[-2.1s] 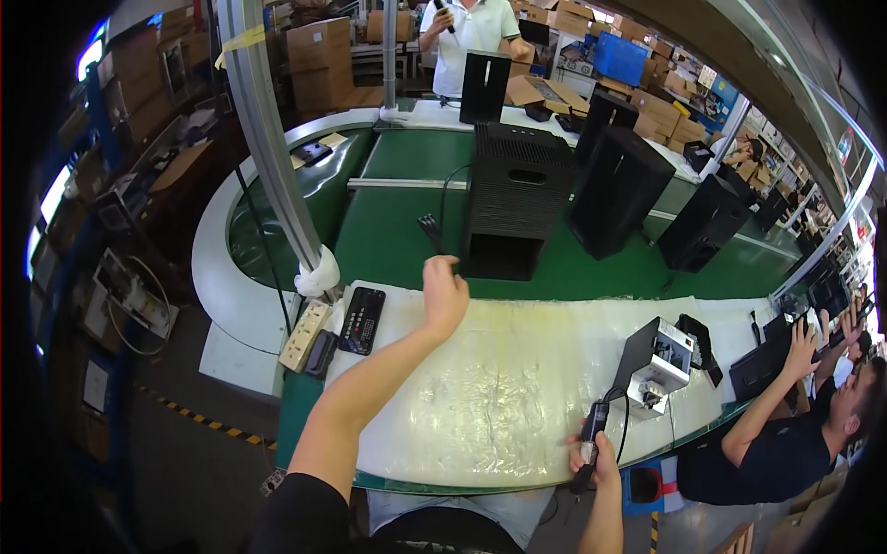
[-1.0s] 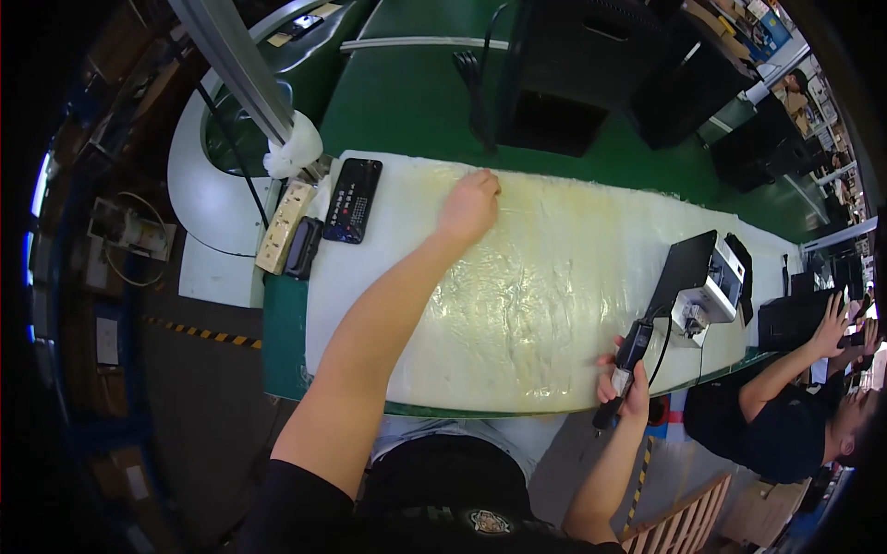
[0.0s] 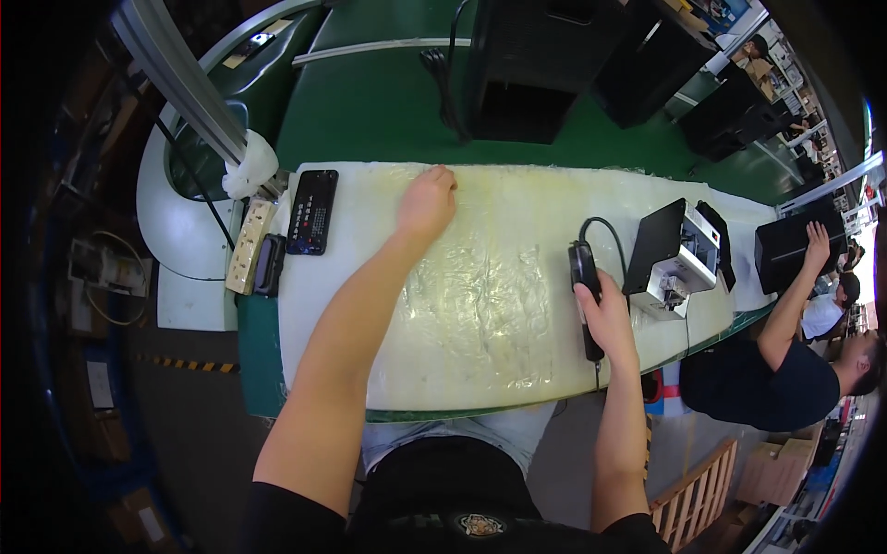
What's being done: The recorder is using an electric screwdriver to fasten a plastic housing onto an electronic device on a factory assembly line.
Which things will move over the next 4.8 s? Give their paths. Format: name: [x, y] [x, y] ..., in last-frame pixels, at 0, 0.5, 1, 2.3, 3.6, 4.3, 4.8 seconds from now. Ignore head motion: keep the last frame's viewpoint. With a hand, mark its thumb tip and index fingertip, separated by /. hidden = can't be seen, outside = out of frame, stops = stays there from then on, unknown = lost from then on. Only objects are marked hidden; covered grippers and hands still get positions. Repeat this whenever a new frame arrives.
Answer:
black electric screwdriver: [588, 298] [594, 298] [594, 298] [594, 298] [586, 279] [590, 274] [713, 370]
black vented electronic device: outside outside outside outside [409, 23] [384, 124] [393, 297]
left hand: [446, 192]/[449, 187] [448, 198]/[452, 193] [464, 195]/[466, 181] [452, 195]/[455, 187] outside [278, 73]/[308, 92] [227, 300]/[264, 306]
right hand: [579, 293]/[594, 273] [612, 455]/[595, 449] [539, 411]/[531, 419] [542, 412]/[543, 404] [577, 293]/[595, 289] [581, 280]/[595, 282] [722, 367]/[714, 339]

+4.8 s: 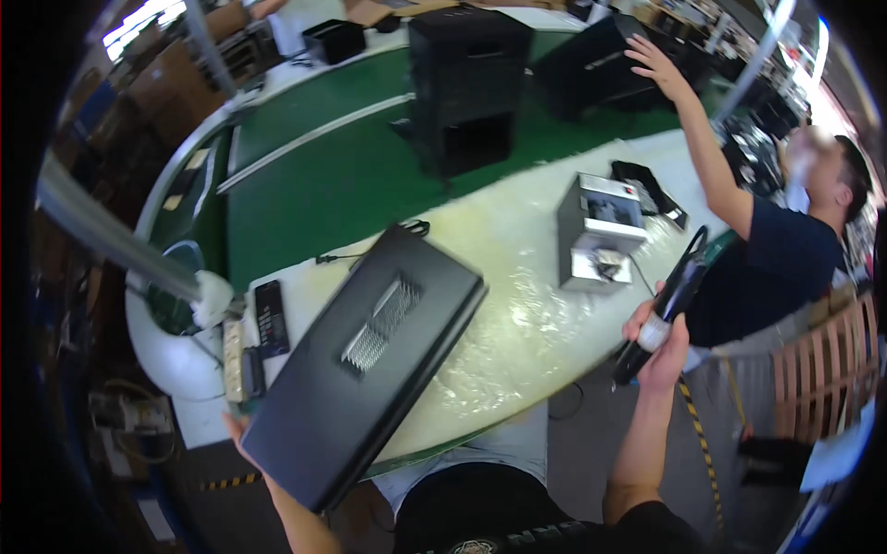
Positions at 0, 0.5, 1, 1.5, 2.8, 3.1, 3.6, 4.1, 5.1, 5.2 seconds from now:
black electric screwdriver: [660, 321] [672, 231] [674, 213] [525, 169] [666, 248] [662, 225] [619, 299] [274, 343] [211, 296] [227, 277]
black vented electronic device: [363, 364] [383, 388] [403, 388] [399, 385] [400, 383] [386, 386] [353, 409] [353, 412] [358, 411] [361, 406]
left hand: [228, 406]/[255, 403] [234, 381]/[263, 398] [475, 319]/[448, 269] [477, 318]/[462, 282] [364, 387]/[341, 344] [364, 387]/[342, 345] [377, 380]/[342, 365] [384, 381]/[351, 360] [362, 383]/[335, 358] [354, 383]/[330, 356]
right hand: [673, 313]/[657, 289] [665, 220]/[696, 210] [701, 194]/[715, 124] [504, 156]/[551, 73] [672, 243]/[692, 234] [660, 220]/[686, 210] [714, 387]/[716, 132] [203, 407]/[237, 156] [215, 321]/[230, 227] [213, 313]/[231, 215]

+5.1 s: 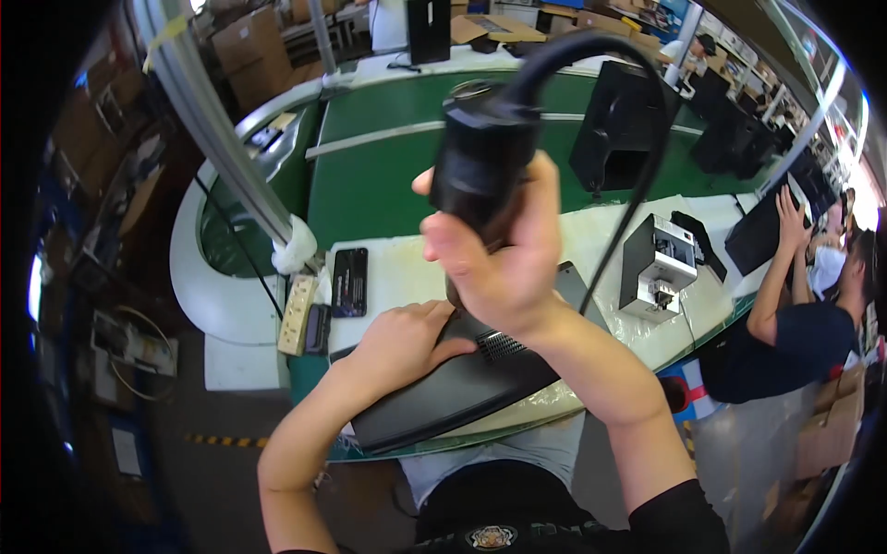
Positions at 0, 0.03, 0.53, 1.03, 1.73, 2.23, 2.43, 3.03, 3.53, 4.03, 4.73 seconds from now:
black electric screwdriver: [481, 187] [527, 174] [746, 293] [755, 265] [798, 98] [774, 94] [778, 94] [785, 271] [728, 279] [723, 218] [555, 153]
black vented electronic device: [464, 367] [469, 362] [442, 357] [590, 298] [592, 295] [597, 298] [600, 299] [541, 295] [543, 301] [521, 310] [511, 325]
left hand: [470, 343]/[444, 317] [464, 341]/[441, 313] [264, 325]/[285, 349] [632, 252]/[609, 192] [655, 272]/[636, 217] [664, 272]/[632, 226] [666, 274]/[635, 227] [444, 206]/[484, 220] [491, 221]/[489, 217] [510, 311]/[484, 282] [513, 327]/[477, 283]
right hand: [458, 212]/[509, 145] [476, 201]/[528, 136] [743, 278]/[758, 281] [744, 259]/[759, 254] unknown

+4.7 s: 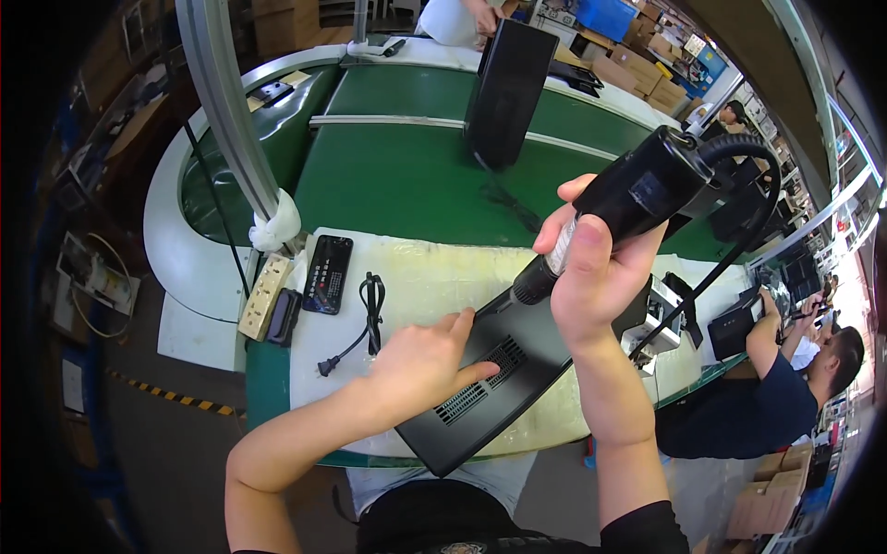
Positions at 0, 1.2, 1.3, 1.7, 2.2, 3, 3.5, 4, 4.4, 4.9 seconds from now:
black electric screwdriver: [607, 219] [713, 344] [703, 354] [660, 371] [513, 335] [499, 321] [712, 455] [713, 367] [692, 391] [676, 428]
black vented electronic device: [492, 367] [505, 351] [503, 355] [497, 361] [483, 377] [484, 381] [511, 359] [505, 346] [509, 357] [500, 365]
left hand: [494, 370]/[463, 315] [405, 398]/[384, 361] [415, 401]/[391, 363] [424, 400]/[400, 366] [439, 398]/[413, 366] [435, 395]/[411, 360] [427, 399]/[405, 359] [382, 399]/[375, 357] [410, 402]/[393, 359] [430, 396]/[412, 360]
right hand: [595, 220]/[614, 180] [713, 336]/[721, 339] [717, 343]/[715, 336] [748, 412]/[757, 270] [517, 382]/[611, 189] [498, 365]/[574, 200] [750, 494]/[783, 421] [726, 358]/[744, 359] [714, 376]/[719, 364] [765, 492]/[807, 325]

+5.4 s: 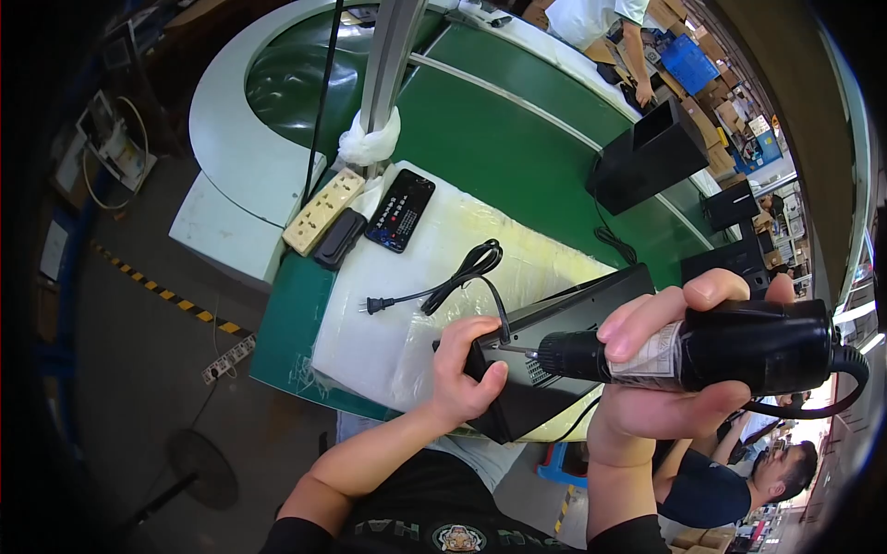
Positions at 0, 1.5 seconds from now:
black electric screwdriver: [679, 352] [638, 438]
left hand: [503, 364]/[492, 326] [455, 393]/[475, 328]
right hand: [747, 395]/[766, 259] [652, 458]/[644, 410]

